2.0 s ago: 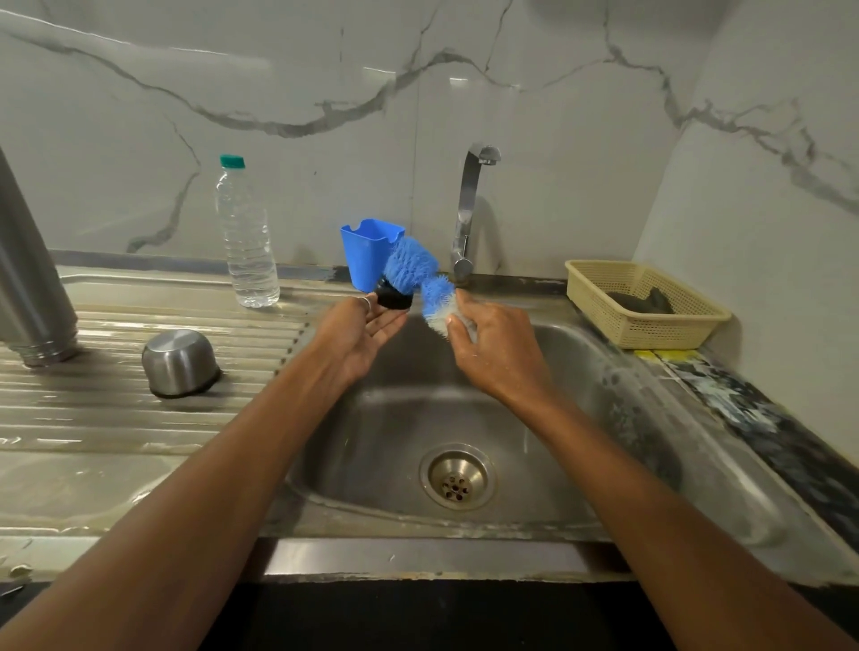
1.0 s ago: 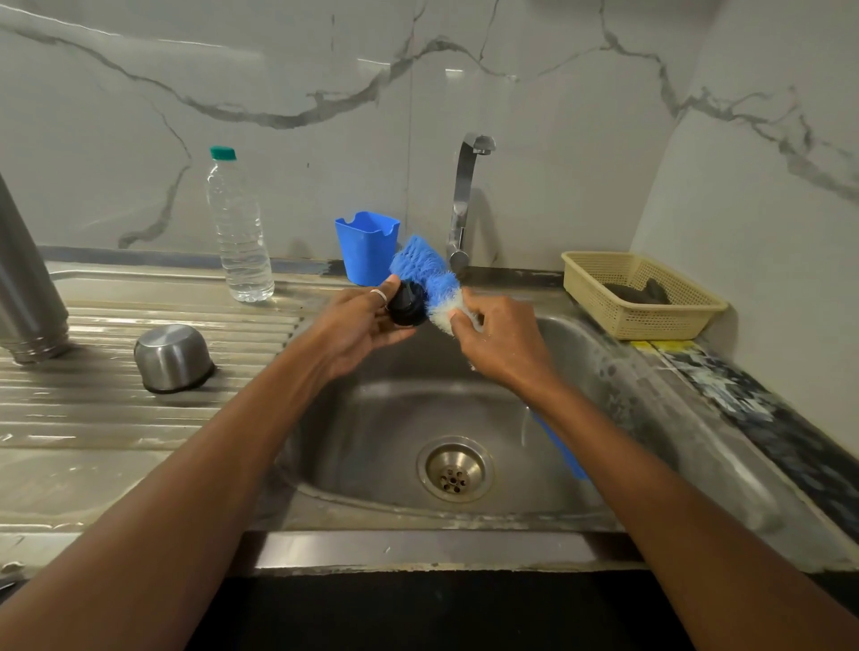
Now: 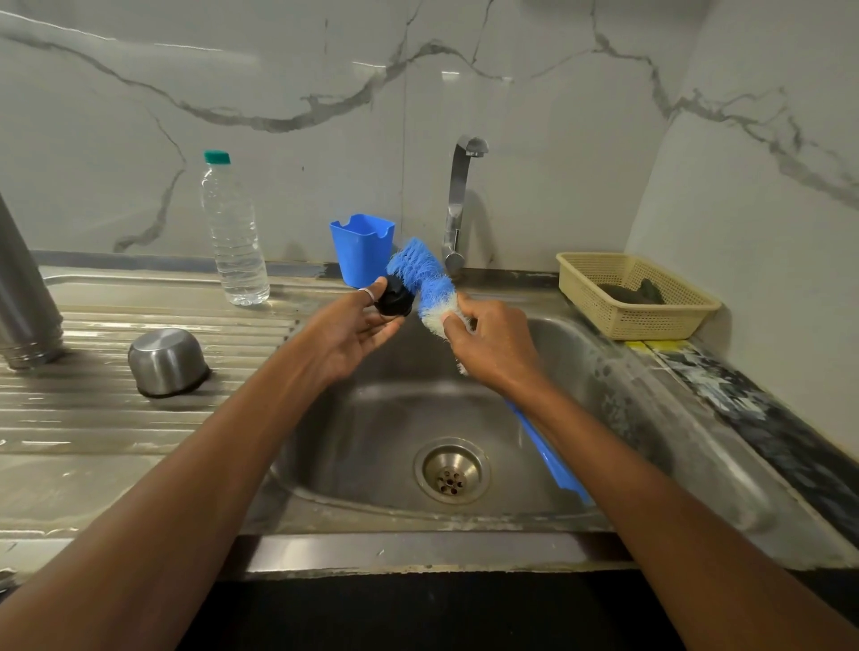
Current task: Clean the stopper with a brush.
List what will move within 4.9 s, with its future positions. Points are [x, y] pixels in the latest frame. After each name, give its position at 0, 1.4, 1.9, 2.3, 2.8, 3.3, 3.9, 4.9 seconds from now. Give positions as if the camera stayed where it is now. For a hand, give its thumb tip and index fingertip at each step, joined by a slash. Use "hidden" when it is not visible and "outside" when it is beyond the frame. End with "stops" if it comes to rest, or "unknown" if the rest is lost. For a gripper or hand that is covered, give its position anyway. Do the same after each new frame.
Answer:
black flask stopper: [393, 297] [362, 284] [357, 294] [363, 297] [372, 300] [377, 303] [354, 301] [334, 289]
blue and white bottle brush: [440, 315] [410, 335] [411, 324] [418, 319] [420, 319] [429, 318] [410, 323] [411, 324]
left hand: [386, 282]/[391, 293] [368, 276]/[360, 286] [354, 278]/[371, 284] [362, 273]/[376, 281] [365, 274]/[393, 298] [360, 287]/[381, 295] [338, 297]/[366, 297] [314, 291]/[341, 291]
right hand: [451, 315]/[450, 323] [420, 334]/[423, 356] [422, 322]/[431, 343] [429, 311]/[430, 313] [432, 311]/[433, 310] [441, 310]/[442, 318] [423, 314]/[420, 301] [426, 320]/[425, 303]

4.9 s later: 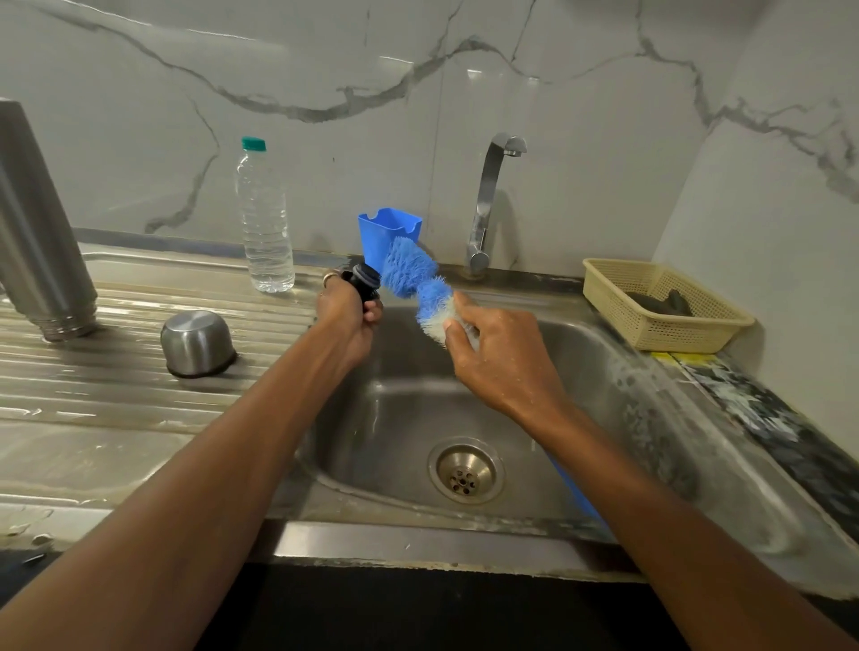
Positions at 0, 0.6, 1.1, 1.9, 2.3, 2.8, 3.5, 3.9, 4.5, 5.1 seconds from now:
black flask stopper: [361, 282] [380, 284] [398, 293] [382, 288] [388, 286] [385, 289] [389, 293] [389, 294] [382, 291] [379, 286]
left hand: [341, 282]/[368, 284] [366, 279]/[391, 278] [380, 288]/[402, 287] [368, 284]/[395, 282] [371, 284]/[397, 283] [370, 284]/[395, 284] [369, 290]/[395, 289] [371, 292]/[398, 292] [365, 290]/[392, 289] [356, 288]/[384, 288]
right hand: [455, 318]/[454, 300] [455, 311]/[455, 281] [461, 307]/[459, 279] [451, 315]/[448, 284] [459, 309]/[458, 279] [451, 313]/[450, 284] [451, 317]/[450, 288] [459, 313]/[456, 292] [448, 320]/[446, 295] [458, 323]/[455, 307]

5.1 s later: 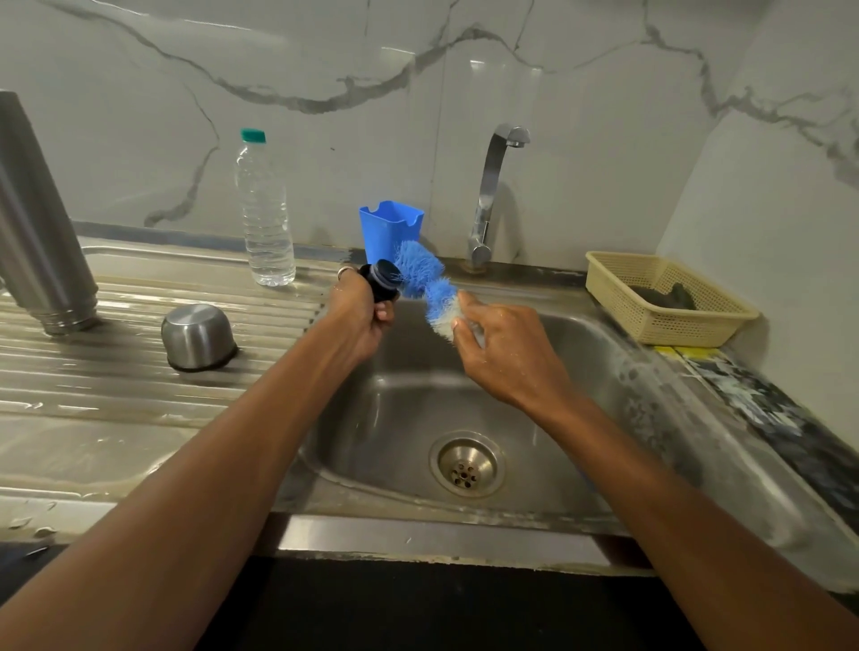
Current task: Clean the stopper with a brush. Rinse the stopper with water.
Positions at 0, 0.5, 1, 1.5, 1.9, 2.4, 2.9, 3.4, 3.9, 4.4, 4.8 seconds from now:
black flask stopper: [381, 281] [410, 308] [397, 288] [403, 289] [400, 294] [417, 309] [418, 311] [488, 312] [496, 297] [501, 290] [493, 301]
blue and white bottle brush: [446, 318] [474, 300] [415, 168] [404, 188] [392, 201] [412, 186] stops
left hand: [358, 282]/[386, 282] [408, 280]/[401, 292] [400, 272]/[389, 283] [402, 277]/[391, 283] [400, 281]/[390, 286] [419, 294]/[411, 300] [421, 299]/[411, 301] [484, 291]/[494, 302] [482, 267]/[500, 292] [501, 291]/[504, 281] [496, 295]/[493, 276]
right hand: [461, 317]/[458, 301] [479, 300]/[481, 271] [445, 156]/[436, 153] [417, 178]/[411, 175] [394, 184]/[386, 177] [479, 240]/[496, 251] [466, 252]/[480, 257] [497, 273]/[472, 298] [502, 289]/[486, 301] [523, 272]/[494, 290] [499, 272]/[477, 285]

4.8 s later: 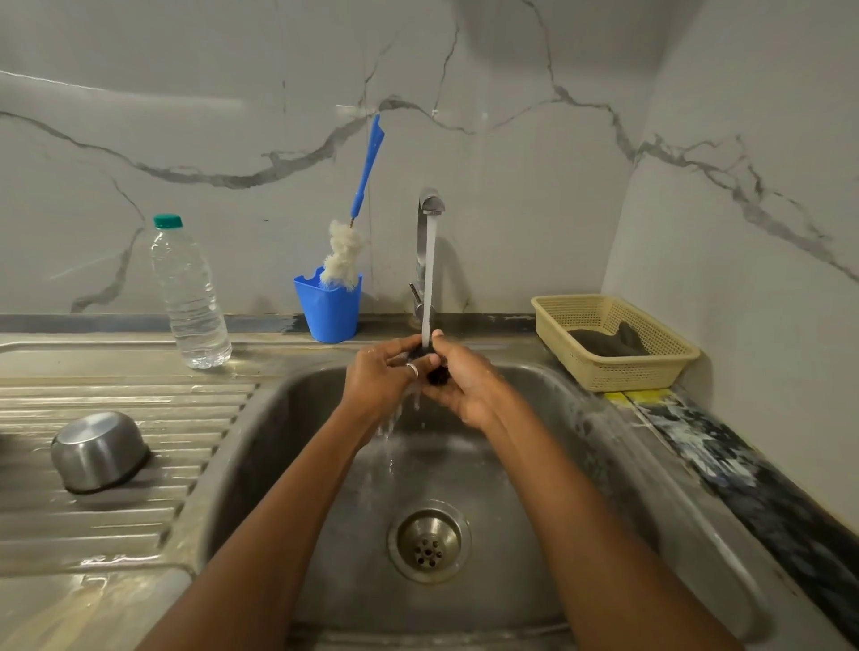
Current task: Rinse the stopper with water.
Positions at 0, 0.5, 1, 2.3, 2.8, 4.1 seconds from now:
black flask stopper: [432, 365] [410, 359] [422, 367] [427, 387] [424, 389] [424, 369]
left hand: [434, 360]/[431, 338] [393, 334]/[409, 363] [407, 359]/[426, 368] [411, 387]/[427, 392] [411, 393]/[428, 386] [397, 390]/[406, 397]
right hand: [436, 334]/[415, 348] [410, 358]/[413, 339] [408, 362]/[424, 349] [411, 375]/[418, 367] [416, 359]/[415, 364] [420, 393]/[420, 355]

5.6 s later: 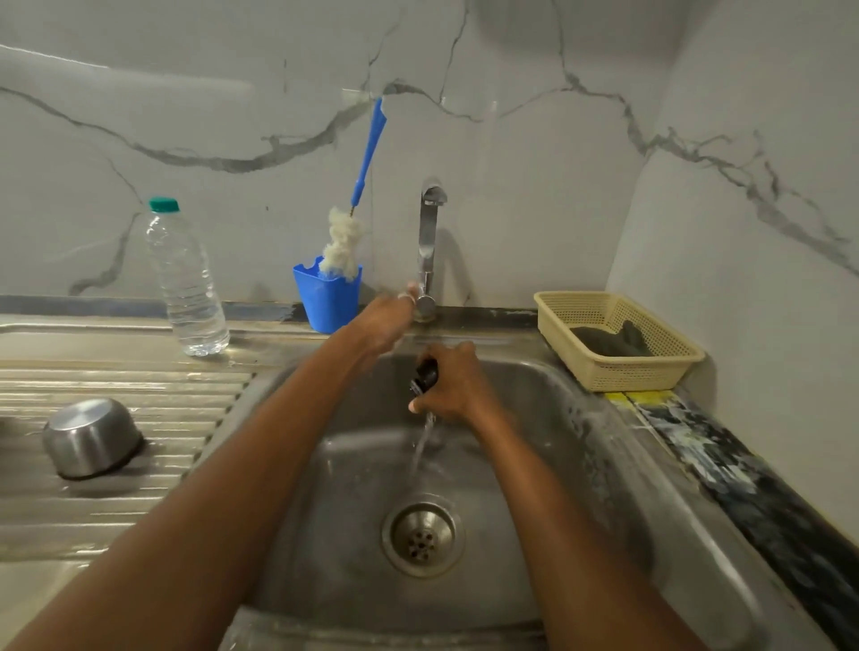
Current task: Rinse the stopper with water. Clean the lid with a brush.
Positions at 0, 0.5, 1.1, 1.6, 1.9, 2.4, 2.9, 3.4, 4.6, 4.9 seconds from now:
black flask stopper: [425, 376] [425, 382] [443, 382] [449, 423] [447, 381] [477, 434] [368, 357] [68, 315] [25, 403] [19, 402]
left hand: [415, 286]/[412, 302] [400, 447]/[396, 449] [382, 475]/[374, 462] [388, 489]/[390, 476] [391, 494]/[391, 477] [396, 497]/[393, 474] [349, 407]/[359, 390] [39, 367]/[48, 332] outside [13, 439]/[8, 443]
right hand: [412, 404]/[422, 363] [400, 409]/[415, 383] [405, 381]/[425, 376] [416, 432]/[429, 424] [405, 381]/[423, 383] [445, 445]/[464, 436] [333, 351]/[345, 336] outside/[6, 293] outside/[32, 383] [42, 445]/[84, 429]

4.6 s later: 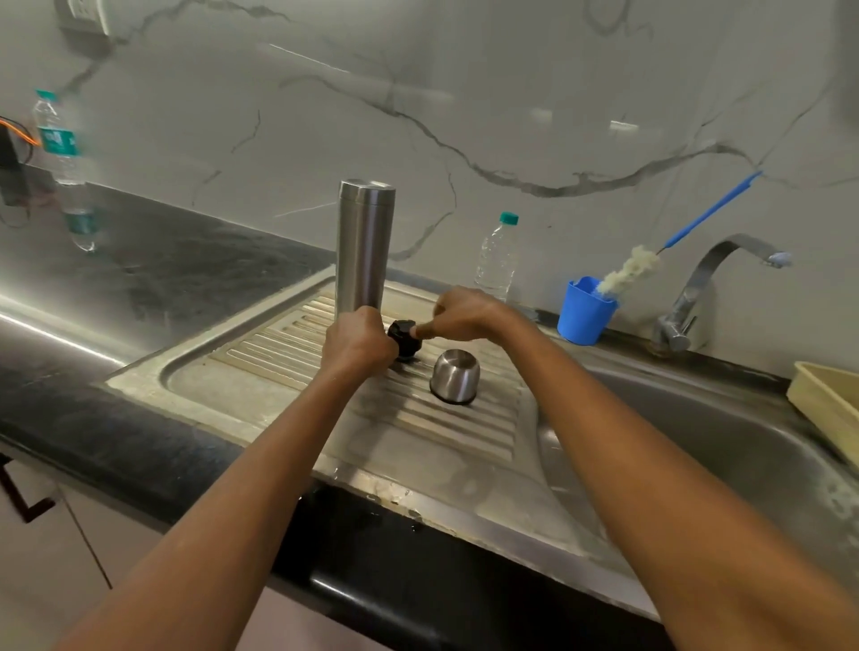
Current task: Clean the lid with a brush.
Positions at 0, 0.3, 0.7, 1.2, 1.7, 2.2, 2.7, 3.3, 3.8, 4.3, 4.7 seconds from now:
blue and white bottle brush: [631, 270] [631, 270] [631, 270] [631, 270] [631, 270] [631, 270] [631, 270] [631, 270] [636, 251] [681, 203] [659, 235]
steel cup-shaped flask lid: [455, 376] [458, 383] [586, 360] [671, 407] [684, 440] [689, 410] [729, 414] [674, 397] [675, 399] stops
left hand: [377, 342]/[377, 341] [432, 365]/[422, 366] [553, 390]/[534, 372] [632, 400]/[621, 417] [617, 425]/[598, 418] [710, 439]/[673, 401] [769, 440]/[721, 388] [708, 410]/[664, 372] [695, 417]/[669, 385] [711, 419]/[667, 380] [704, 419]/[663, 379]
right hand: [411, 330]/[443, 331] [443, 374]/[456, 370] [576, 357]/[594, 351] [673, 408]/[672, 391] [675, 432]/[684, 432] [708, 395]/[676, 412] [820, 375]/[814, 401] [687, 306]/[681, 315] [648, 234]/[648, 248] [712, 183]/[706, 192] [688, 215]/[682, 222]

